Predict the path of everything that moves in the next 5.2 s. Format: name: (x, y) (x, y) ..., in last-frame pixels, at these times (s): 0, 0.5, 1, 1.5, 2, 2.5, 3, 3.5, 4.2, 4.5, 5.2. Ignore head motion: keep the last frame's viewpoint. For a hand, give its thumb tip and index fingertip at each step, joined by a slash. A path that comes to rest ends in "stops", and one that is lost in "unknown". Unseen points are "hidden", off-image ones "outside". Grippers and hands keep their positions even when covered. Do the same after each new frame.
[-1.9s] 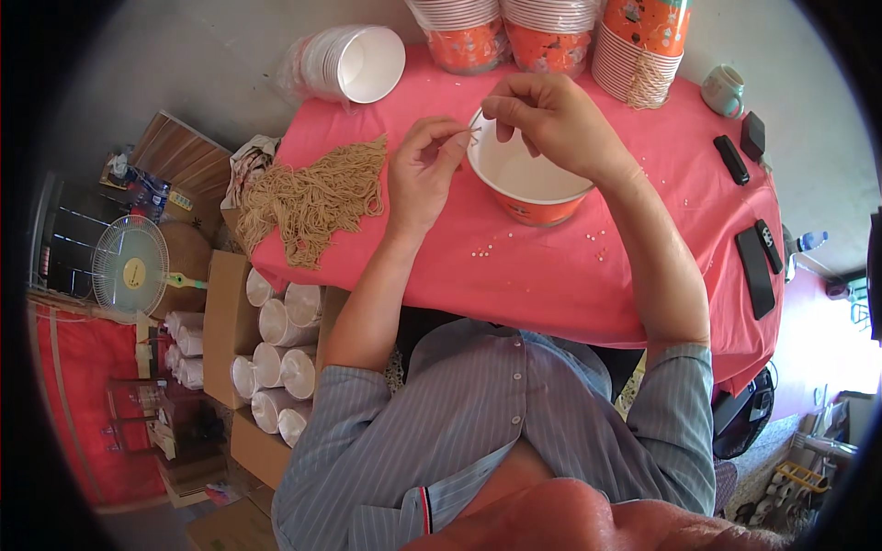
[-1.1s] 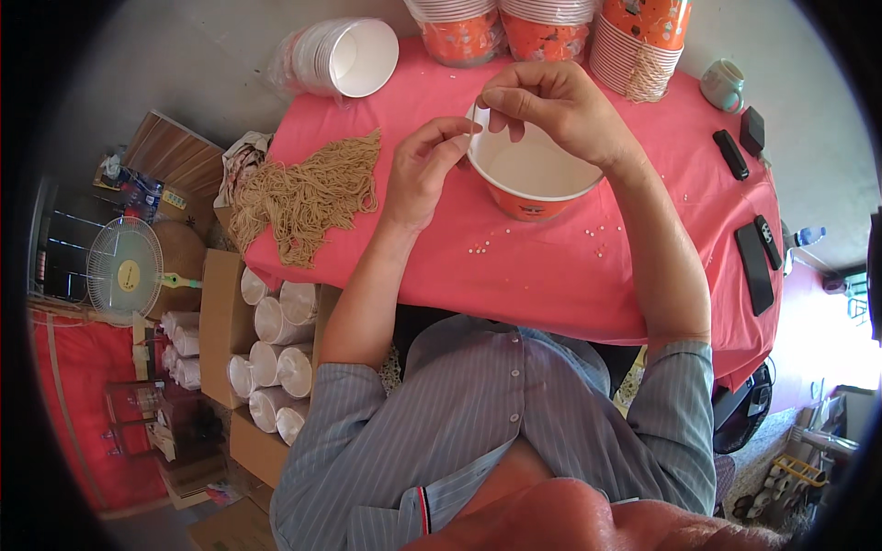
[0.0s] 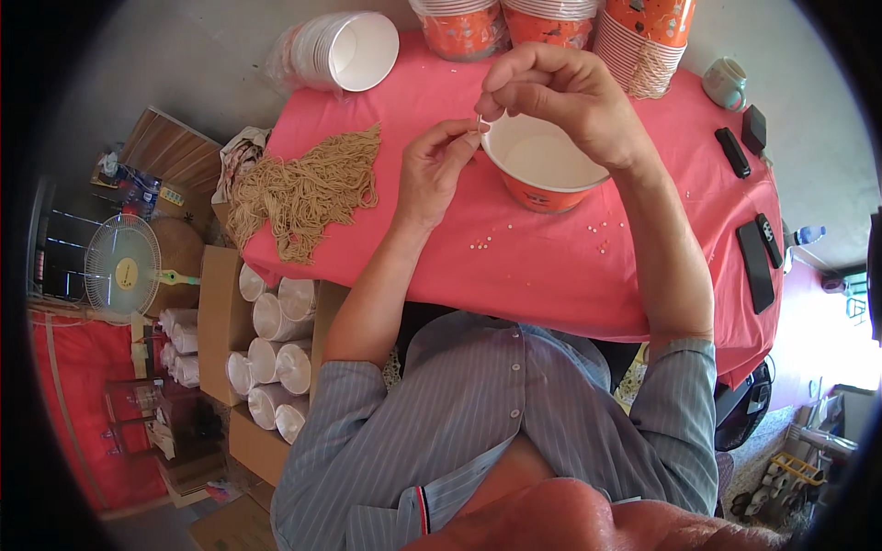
orange printed paper bucket: (546, 157) (550, 160) (545, 153) (539, 152) (538, 151) (550, 153) (547, 148) (528, 102) (531, 88) (524, 90) (493, 119)
tan twine string: (481, 123) (485, 112) (483, 107) (477, 107) (474, 110) (486, 107) (487, 106) (509, 110) hidden hidden (480, 97)
left hand: (475, 137)/(485, 127) (483, 132)/(484, 118) (476, 128)/(485, 119) (466, 130)/(477, 125) (464, 132)/(476, 125) (479, 134)/(482, 127) (477, 134)/(478, 123) (468, 97)/(471, 86) (481, 121)/(478, 112) (479, 113)/(477, 99) (426, 84)/(436, 77)
right hand: (504, 96)/(482, 89) (512, 84)/(490, 75) (521, 75)/(498, 68) (524, 74)/(500, 69) (530, 74)/(506, 74) (526, 94)/(505, 91) (537, 80)/(517, 82) (574, 141)/(552, 125) (603, 121)/(585, 112) (597, 124)/(577, 115) (550, 175)/(536, 119)

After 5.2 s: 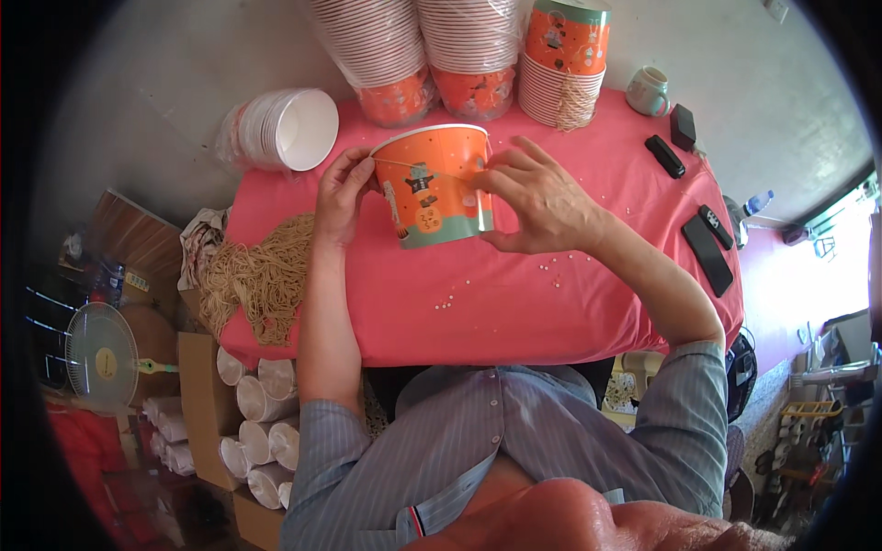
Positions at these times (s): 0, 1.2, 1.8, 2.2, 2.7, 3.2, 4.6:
orange printed paper bucket: (436, 186) (564, 23) (560, 40) (591, 41) (562, 28) stops
left hand: (369, 161)/(378, 152) (410, 178)/(410, 172) (413, 178)/(413, 171) (420, 172)/(421, 166) (413, 175)/(413, 170) (375, 162)/(373, 157) (286, 159)/(282, 160)
right hand: (495, 229)/(474, 182) outside outside/(596, 9) (627, 0)/(604, 12) (611, 88)/(611, 89) (563, 48)/(551, 39) (295, 170)/(306, 169)

